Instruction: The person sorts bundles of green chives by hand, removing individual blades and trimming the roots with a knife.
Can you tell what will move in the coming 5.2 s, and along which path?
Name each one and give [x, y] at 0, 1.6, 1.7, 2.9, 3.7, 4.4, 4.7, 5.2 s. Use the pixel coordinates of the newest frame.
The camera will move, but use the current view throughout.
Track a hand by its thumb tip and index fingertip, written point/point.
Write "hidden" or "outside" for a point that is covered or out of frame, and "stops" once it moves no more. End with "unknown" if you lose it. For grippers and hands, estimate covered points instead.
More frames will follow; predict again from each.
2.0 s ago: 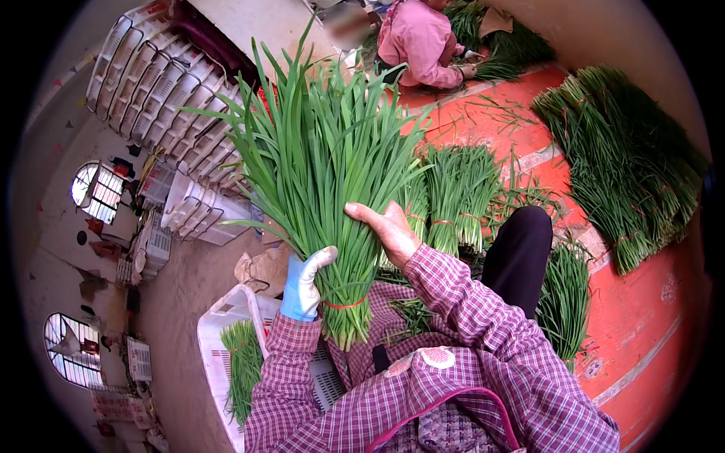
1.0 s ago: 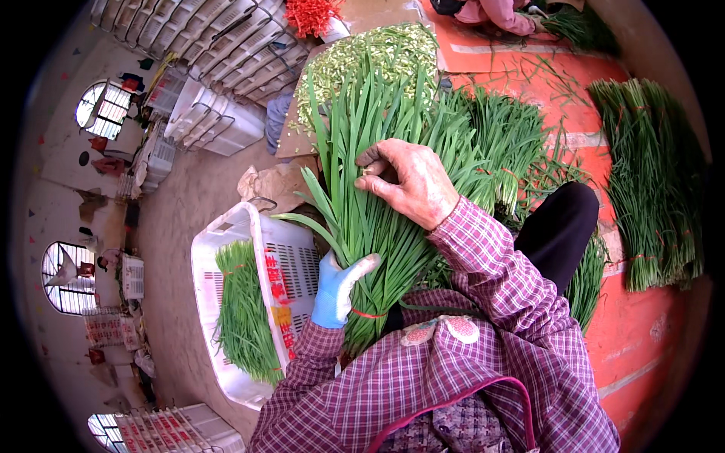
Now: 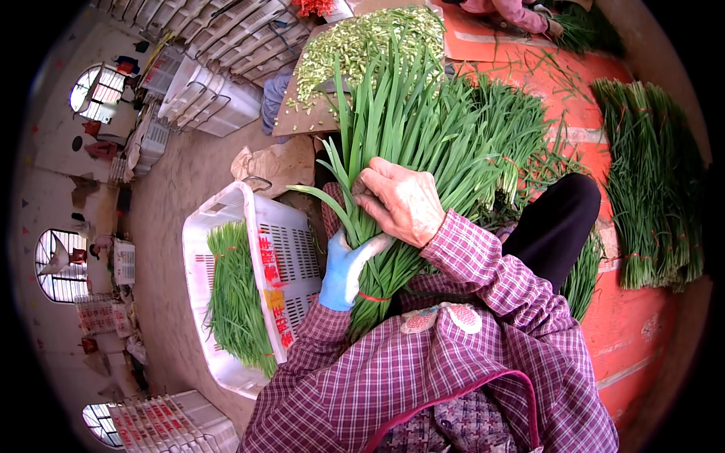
chive bundle with red tie: [391, 176] [465, 144] [462, 146] [396, 176] [381, 165] [367, 172] [372, 177] [363, 175]
left hand: [382, 239]/[378, 216] [363, 197]/[373, 175] [367, 204]/[379, 185] [382, 214]/[379, 194] [371, 215]/[364, 196] [351, 221]/[348, 203] [355, 222]/[354, 205] [348, 221]/[348, 204]
right hand: [365, 194]/[370, 183] [467, 192]/[451, 184] [466, 196]/[446, 186] [472, 153]/[482, 144] [382, 168]/[392, 165] [397, 116]/[401, 112] [385, 131]/[396, 124] [418, 110]/[412, 113]

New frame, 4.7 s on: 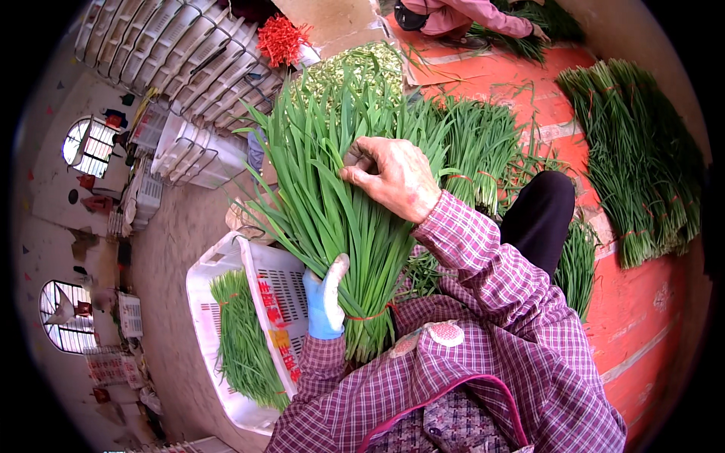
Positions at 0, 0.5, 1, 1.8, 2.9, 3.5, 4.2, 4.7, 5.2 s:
chive bundle with red tie: [349, 215] [341, 214] [336, 231] [337, 226] [336, 218] [308, 216] [282, 200] [244, 220] [243, 223]
left hand: [339, 258]/[337, 243] [333, 258]/[333, 243] [309, 265]/[319, 248] [298, 272]/[312, 252] [292, 280]/[306, 262] [263, 245]/[275, 223] [274, 241]/[287, 205] [245, 264]/[257, 216] [249, 267]/[258, 218]
right hand: [350, 172]/[359, 164] [374, 148]/[371, 152] [369, 232]/[373, 208] [390, 214]/[403, 202] [362, 197]/[365, 185] [415, 140]/[411, 130] [313, 219]/[319, 207] [343, 248]/[349, 231] [341, 244]/[354, 230]

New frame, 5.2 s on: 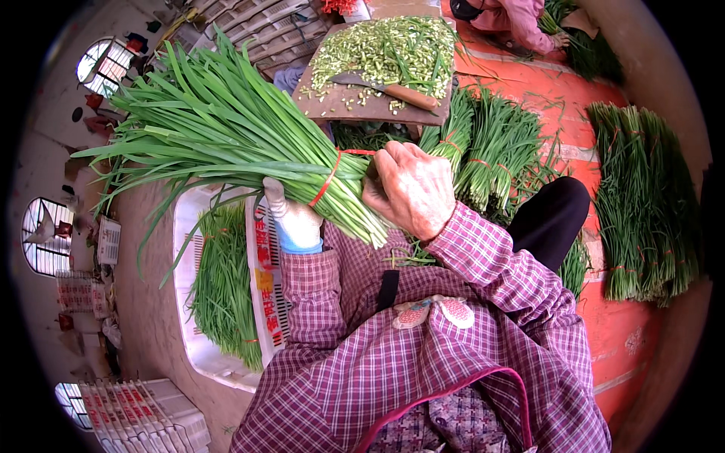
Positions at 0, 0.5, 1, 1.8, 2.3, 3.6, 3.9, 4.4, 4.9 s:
chive bundle with red tie: [266, 142] [279, 147] [234, 167] [234, 171] [253, 152] [326, 118] [388, 105] [451, 107] [508, 73]
left hand: [263, 186]/[282, 142] [267, 176]/[282, 145] [220, 190]/[234, 160] [219, 195]/[233, 165] [246, 175]/[263, 151] [308, 158]/[326, 140] [352, 132]/[381, 120] [412, 124]/[436, 123] [490, 71]/[494, 72]
right hand: [369, 184]/[387, 173] [391, 187]/[404, 179] [468, 210]/[478, 201] [366, 194]/[365, 192] [322, 175]/[331, 163] [416, 169]/[425, 150] [433, 176]/[454, 129] [525, 101]/[525, 84] [593, 183]/[597, 174]

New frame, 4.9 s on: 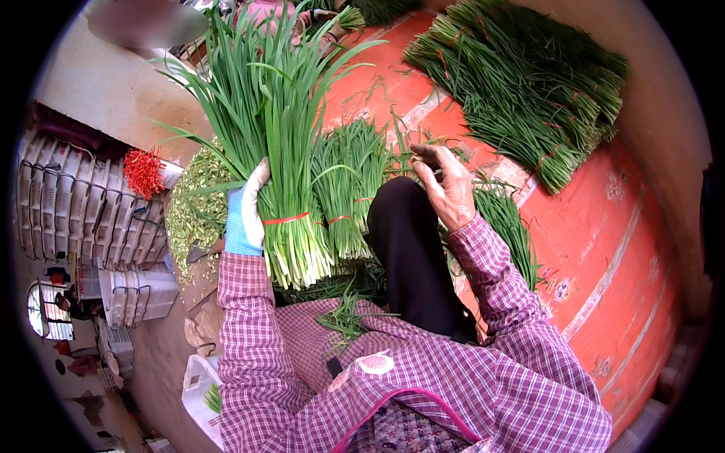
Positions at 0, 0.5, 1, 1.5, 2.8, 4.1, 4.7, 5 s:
chive bundle with red tie: [278, 147] [309, 190] [321, 192] stops
chive bundle with red tie: hidden [480, 64] [480, 64] [476, 59] [258, 281] [228, 324] [240, 336] [254, 335]
left hand: [254, 175]/[265, 162] [298, 199]/[272, 193] [324, 222]/[291, 199] [324, 224]/[293, 200] [334, 302]/[345, 258] [240, 370]/[234, 356] [253, 376]/[252, 364] [267, 377]/[256, 362]
right hand: [417, 167]/[416, 152] [479, 180]/[482, 172] [484, 88]/[503, 74] [483, 77]/[494, 71] [267, 226]/[260, 217] [256, 338]/[245, 323] [223, 318]/[221, 309] [231, 308]/[222, 304]

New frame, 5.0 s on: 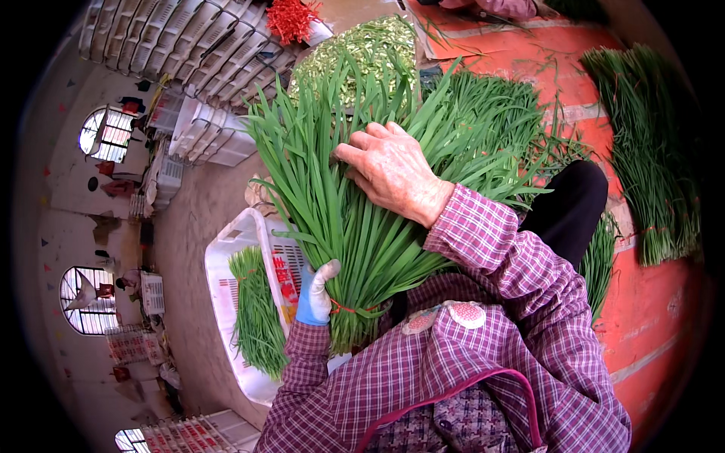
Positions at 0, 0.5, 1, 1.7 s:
right hand: [356, 170]/[349, 160] [355, 183]/[351, 170] [353, 163]/[359, 149] [344, 159]/[352, 147]

